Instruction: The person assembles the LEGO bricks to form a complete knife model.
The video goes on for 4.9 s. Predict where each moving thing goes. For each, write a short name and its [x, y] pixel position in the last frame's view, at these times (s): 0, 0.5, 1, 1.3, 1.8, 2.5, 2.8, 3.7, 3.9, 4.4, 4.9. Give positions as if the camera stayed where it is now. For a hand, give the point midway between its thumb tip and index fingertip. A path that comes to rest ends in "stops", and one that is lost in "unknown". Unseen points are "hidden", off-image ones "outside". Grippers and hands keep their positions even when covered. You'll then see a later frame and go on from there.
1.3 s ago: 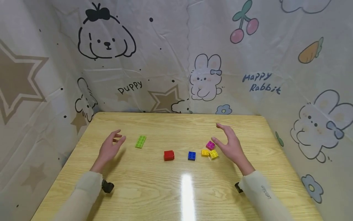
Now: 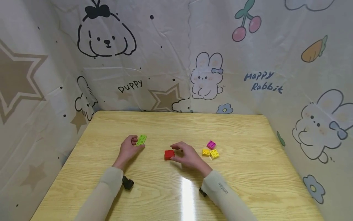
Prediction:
red LEGO brick: [169, 155] [169, 155] [169, 155] [169, 155] [171, 153] [177, 154] [181, 155] [181, 158] stops
right hand: [171, 151] [171, 153] [171, 153] [171, 152] [173, 151] [177, 151] [178, 152] [178, 157] stops

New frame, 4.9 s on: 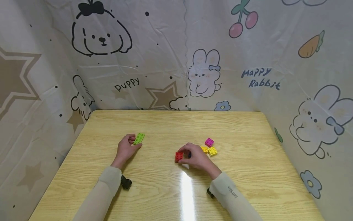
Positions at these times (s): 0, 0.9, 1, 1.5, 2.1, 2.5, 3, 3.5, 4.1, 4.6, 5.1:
lime green LEGO plate: [139, 139] [140, 139] [142, 138] [157, 142] [171, 149] [178, 151] [179, 152] stops
left hand: [139, 138] [140, 138] [141, 138] [154, 142] [168, 148] [174, 150] [175, 150] [176, 152] stops
right hand: [178, 156] [180, 153] [180, 152] [183, 148] [184, 148] [183, 150] [183, 152] stops

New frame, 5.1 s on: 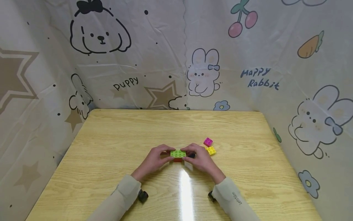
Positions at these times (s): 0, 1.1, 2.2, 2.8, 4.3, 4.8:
right hand: [181, 153] [181, 154] [182, 154] [184, 152] [210, 148] [209, 150]

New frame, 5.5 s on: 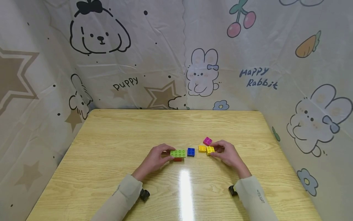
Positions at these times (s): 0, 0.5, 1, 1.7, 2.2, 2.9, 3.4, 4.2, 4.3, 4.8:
yellow LEGO brick: [210, 150] [208, 147] [201, 147] [188, 148] [182, 149] [179, 150] stops
right hand: [210, 149] [208, 147] [200, 146] [188, 148] [182, 149] [179, 149] stops

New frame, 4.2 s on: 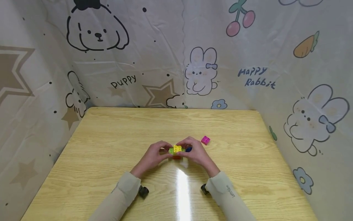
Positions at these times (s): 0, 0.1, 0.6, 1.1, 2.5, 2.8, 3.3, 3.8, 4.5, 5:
right hand: [177, 148] [176, 148] [176, 148] [176, 148] [177, 149] [177, 149] [177, 149] [176, 149] [189, 144] [191, 147]

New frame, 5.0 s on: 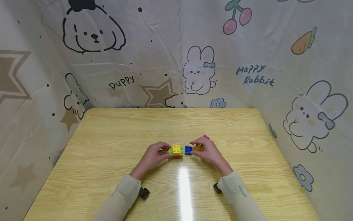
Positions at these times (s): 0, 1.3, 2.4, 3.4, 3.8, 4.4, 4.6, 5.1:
blue LEGO brick: [189, 150] [189, 150] [189, 146] [182, 145] [179, 146] stops
right hand: [190, 147] [188, 149] [189, 146] [182, 144] [179, 146] stops

